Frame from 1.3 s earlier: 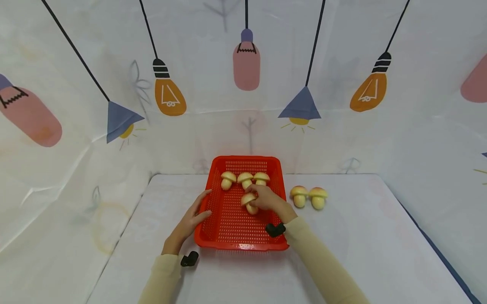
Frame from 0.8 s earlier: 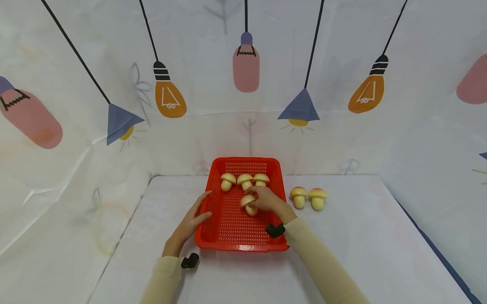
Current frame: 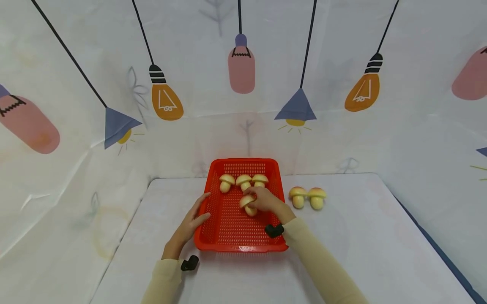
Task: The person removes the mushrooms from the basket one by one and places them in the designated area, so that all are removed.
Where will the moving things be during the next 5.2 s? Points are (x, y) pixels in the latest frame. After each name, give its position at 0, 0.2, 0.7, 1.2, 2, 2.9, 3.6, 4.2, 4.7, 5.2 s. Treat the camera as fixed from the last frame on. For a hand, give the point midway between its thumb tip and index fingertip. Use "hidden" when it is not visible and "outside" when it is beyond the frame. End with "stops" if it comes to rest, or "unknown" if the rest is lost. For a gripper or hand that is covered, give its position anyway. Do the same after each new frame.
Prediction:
yellow toy mushroom with reddish cap: (248, 205) (249, 205) (249, 205) (248, 206) (243, 204) (245, 201) (253, 195) (263, 190) (275, 185) (286, 181)
right hand: (247, 202) (248, 202) (247, 202) (247, 203) (243, 200) (245, 197) (254, 191) (265, 186) (277, 180) (289, 176)

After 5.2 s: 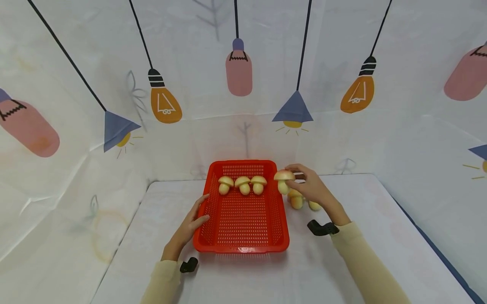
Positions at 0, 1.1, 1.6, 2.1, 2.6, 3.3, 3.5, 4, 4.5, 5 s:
yellow toy mushroom with reddish cap: (284, 182) (307, 180) (316, 181) (329, 183) (334, 188) (336, 197) stops
right hand: (286, 177) (312, 177) (321, 177) (334, 179) (339, 184) (341, 192) stops

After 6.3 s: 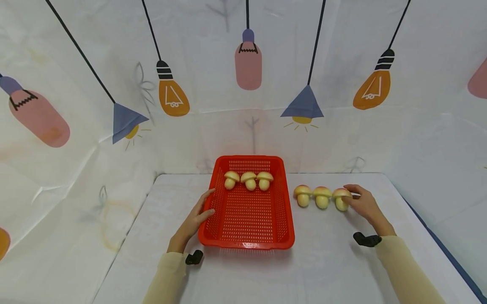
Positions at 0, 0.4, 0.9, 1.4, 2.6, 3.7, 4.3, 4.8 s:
right hand: (348, 194) (348, 194) (346, 194) (347, 194) (346, 186) (315, 172) (286, 167) (267, 166)

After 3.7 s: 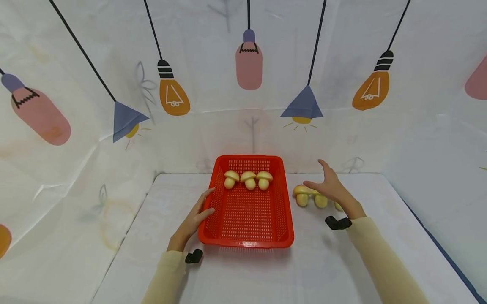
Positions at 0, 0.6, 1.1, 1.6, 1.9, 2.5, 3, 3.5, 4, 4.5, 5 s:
yellow toy mushroom with pale cap: (264, 180) (264, 180) (264, 180) (264, 180) (264, 180) (259, 182) (257, 195) (254, 198) stops
right hand: (314, 172) (285, 167) (267, 166) (257, 172) (254, 175) (254, 178) (252, 190) (251, 195) (249, 199) (248, 199) (249, 195)

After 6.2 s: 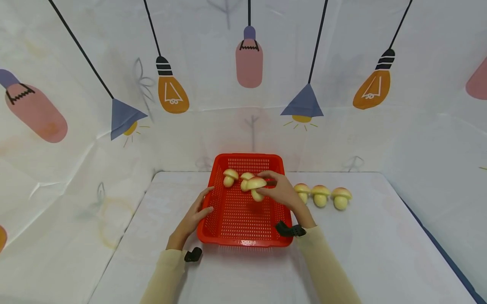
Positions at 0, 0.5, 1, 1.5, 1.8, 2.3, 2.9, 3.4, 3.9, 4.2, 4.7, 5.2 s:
yellow toy mushroom with pale cap: (256, 188) (268, 188) (282, 188) (292, 191) (298, 193) (301, 199) (303, 207) (304, 211) stops
right hand: (257, 184) (271, 184) (286, 184) (298, 188) (304, 190) (307, 197) (309, 204) (309, 207) stops

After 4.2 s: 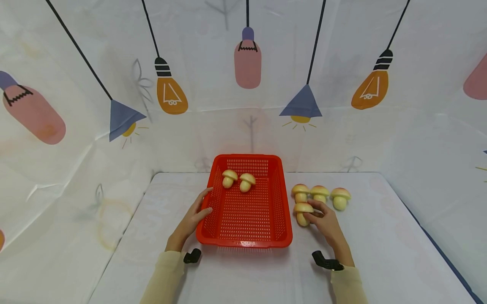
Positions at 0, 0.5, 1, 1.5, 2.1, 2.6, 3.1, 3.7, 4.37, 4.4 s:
right hand: (308, 209) (308, 208) (308, 209) (308, 209) (308, 209) (311, 208) (313, 202) (307, 194) (288, 182) (286, 182)

